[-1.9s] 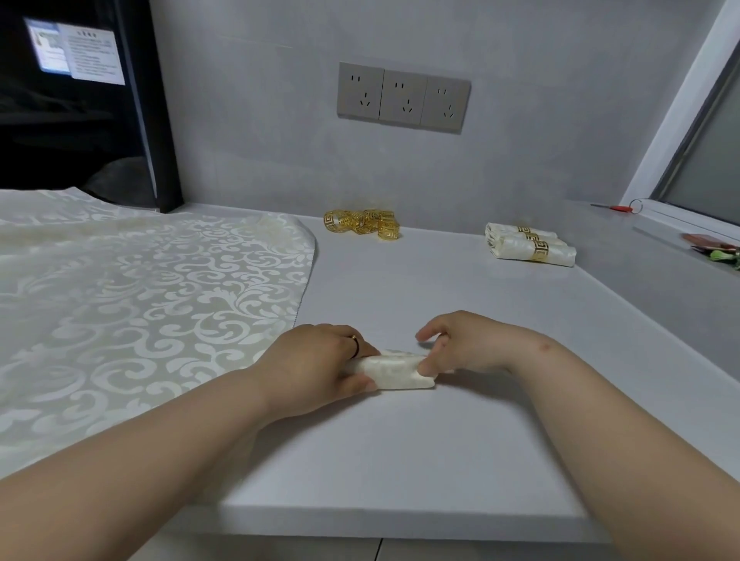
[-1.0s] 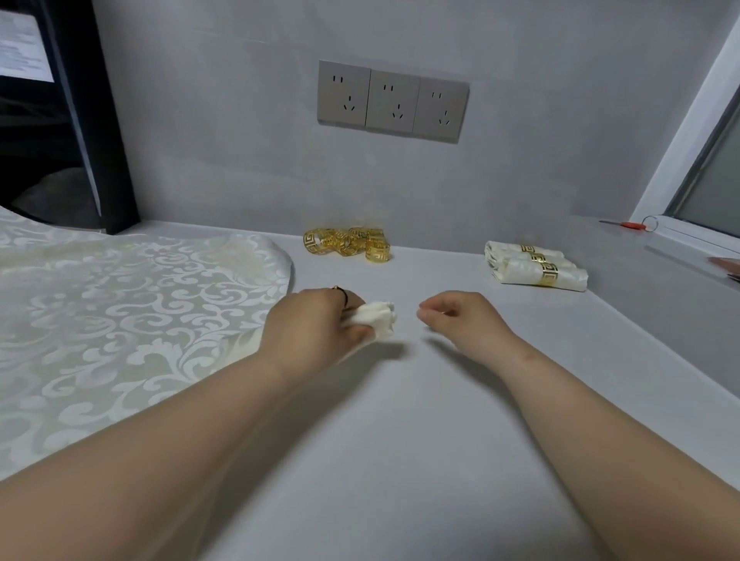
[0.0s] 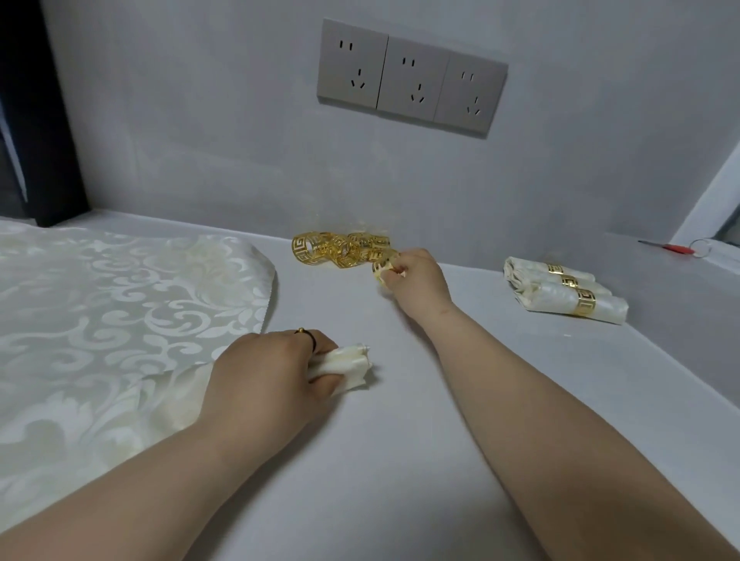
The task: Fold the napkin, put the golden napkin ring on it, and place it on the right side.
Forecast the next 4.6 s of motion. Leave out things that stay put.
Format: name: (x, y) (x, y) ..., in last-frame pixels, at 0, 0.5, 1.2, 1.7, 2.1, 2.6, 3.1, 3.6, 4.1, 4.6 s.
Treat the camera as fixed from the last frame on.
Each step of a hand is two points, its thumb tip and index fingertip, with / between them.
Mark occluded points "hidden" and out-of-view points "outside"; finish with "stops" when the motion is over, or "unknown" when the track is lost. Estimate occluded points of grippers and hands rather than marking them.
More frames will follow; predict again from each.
cream patterned napkin: (272, 384) (292, 435) (320, 511) (319, 535) (299, 486) (335, 484) (389, 473) (389, 478) (375, 501) (378, 501)
golden napkin ring: (385, 271) (421, 443) (460, 418) (422, 431) (405, 442) (415, 482) (399, 477) (389, 480) (405, 495) (409, 506)
left hand: (350, 349)/(348, 325) (383, 364)/(379, 333) (387, 421)/(418, 397) (391, 448)/(398, 405) (438, 477)/(409, 363) (444, 485)/(427, 419) (416, 484)/(398, 432) (425, 512)/(393, 418) (350, 560)/(343, 433) (368, 523)/(345, 419)
right hand: (386, 271)/(388, 283) (393, 432)/(407, 469) (429, 411)/(440, 430) (402, 443)/(450, 418) (426, 407)/(417, 414) (447, 426)/(454, 447) (488, 429)/(488, 441) (428, 490)/(408, 409) (391, 512)/(391, 429) (374, 523)/(388, 473)

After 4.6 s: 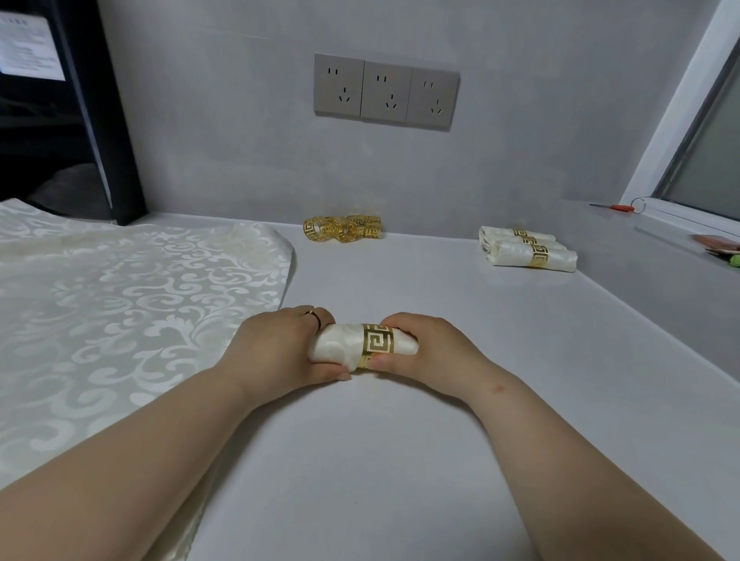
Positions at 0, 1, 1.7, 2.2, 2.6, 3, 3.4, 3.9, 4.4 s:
cream patterned napkin: (361, 345) (457, 319) (532, 274) (531, 266) (536, 266) (549, 268) stops
golden napkin ring: (377, 344) (473, 315) (542, 274) (539, 267) (546, 266) stops
cream patterned napkin: (121, 318) (121, 318) (121, 318) (121, 318) (121, 318) (121, 318) (121, 318) (121, 318) outside
left hand: (357, 363)/(342, 315) (375, 314)/(376, 301) (480, 318)/(464, 299) (475, 319)/(466, 302) (478, 317)/(466, 299) (476, 316)/(460, 304) (428, 319)/(430, 318) outside/(200, 504) (164, 547)/(170, 534)
right hand: (360, 360)/(368, 339) (467, 316)/(458, 290) (550, 273)/(540, 264) (546, 268)/(537, 255) (547, 267)/(541, 254) (500, 309)/(491, 304) (492, 340)/(479, 320) (498, 351)/(486, 332) (503, 363)/(493, 344)

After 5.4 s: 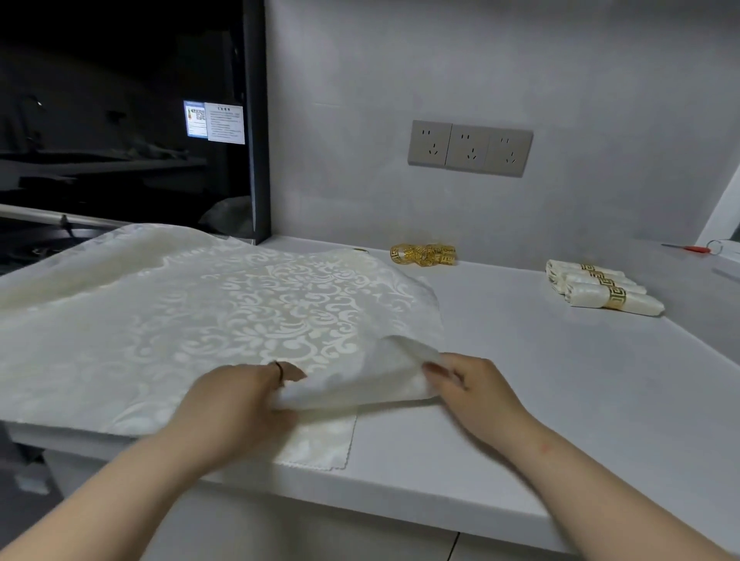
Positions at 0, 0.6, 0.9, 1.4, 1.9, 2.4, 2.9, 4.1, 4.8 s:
cream patterned napkin: (266, 324) (429, 355) (445, 377) (452, 366) (448, 365) (449, 364) (443, 362) stops
left hand: (300, 388)/(315, 353) (244, 385)/(205, 378) (292, 389)/(266, 379) (319, 322)/(301, 322) (328, 311)/(317, 297) (435, 373)/(444, 354) (413, 387)/(414, 353) (356, 345)/(355, 321) (371, 349)/(367, 323)
right hand: (421, 363)/(435, 395) (672, 396)/(666, 430) (715, 418)/(706, 451) (652, 376)/(666, 398) (631, 375)/(641, 392) (596, 349)/(591, 334) (507, 390)/(517, 356) (460, 337)/(468, 345) (465, 332)/(470, 341)

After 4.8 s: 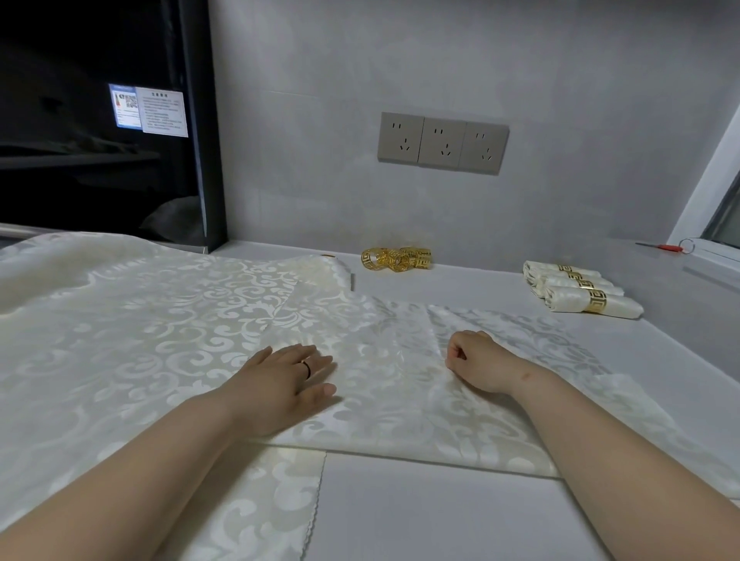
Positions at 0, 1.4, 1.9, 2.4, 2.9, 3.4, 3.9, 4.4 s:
cream patterned napkin: (414, 384) (414, 384) (430, 392) (437, 378) (450, 400) (464, 414) (466, 415) (461, 412)
left hand: (338, 399)/(335, 349) (413, 380)/(417, 351) (411, 375)/(418, 341) (424, 394)/(415, 356) (407, 484)/(402, 402) (342, 483)/(356, 417) (307, 425)/(306, 425) (406, 371)/(390, 327)
right hand: (447, 352)/(454, 364) (475, 318)/(469, 313) (470, 299)/(459, 297) (483, 277)/(477, 283) (515, 337)/(513, 339) (541, 444)/(535, 460) (606, 477)/(607, 476) (625, 470)/(596, 451)

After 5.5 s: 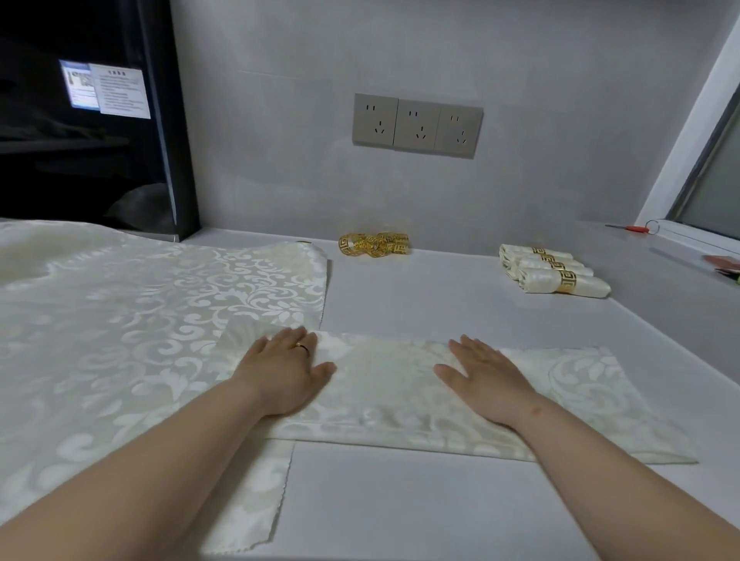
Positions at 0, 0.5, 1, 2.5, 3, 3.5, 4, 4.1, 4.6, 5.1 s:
cream patterned napkin: (416, 393) (409, 389) (405, 393) (398, 402) (482, 394) (487, 399) (484, 411) (485, 412) (494, 417) (496, 421)
left hand: (333, 357)/(318, 324) (267, 352)/(241, 303) (262, 342)/(238, 324) (334, 193)/(330, 201) (513, 343)/(519, 329) (483, 362)/(478, 331) (441, 324)/(423, 336) (436, 324)/(413, 333) (460, 373)/(429, 342) (454, 436)/(441, 381)
right hand: (435, 362)/(445, 331) (420, 388)/(423, 331) (447, 419)/(409, 357) (394, 293)/(387, 284) (497, 309)/(489, 320) (536, 393)/(531, 402) (555, 399)/(554, 400) (554, 399)/(552, 397) (561, 408)/(582, 409) (496, 388)/(489, 343)

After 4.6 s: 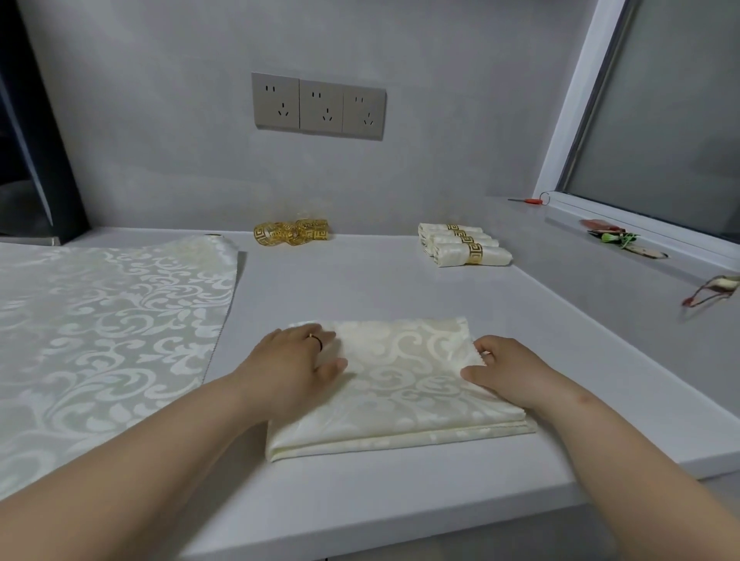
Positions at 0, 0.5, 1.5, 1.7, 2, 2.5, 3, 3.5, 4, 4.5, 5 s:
cream patterned napkin: (391, 385) (387, 388) (387, 388) (393, 385) (354, 372) (301, 409) (287, 464) (294, 416) (291, 414) (294, 399) (300, 371)
left hand: (356, 348)/(335, 323) (354, 409)/(345, 359) (371, 432)/(373, 411) (396, 460)/(372, 465) (293, 377)/(282, 391) (224, 466)/(281, 404) (212, 543)/(234, 521) (233, 426)/(203, 454) (246, 452)/(235, 471) (207, 466)/(232, 448) (246, 370)/(243, 345)
right hand: (456, 368)/(470, 366) (391, 357)/(387, 316) (404, 345)/(410, 320) (418, 344)/(420, 320) (408, 376)/(417, 346) (362, 552)/(358, 421) (394, 516)/(375, 503) (386, 423)/(391, 437) (382, 431)/(382, 445) (384, 419)/(377, 426) (367, 360)/(379, 349)

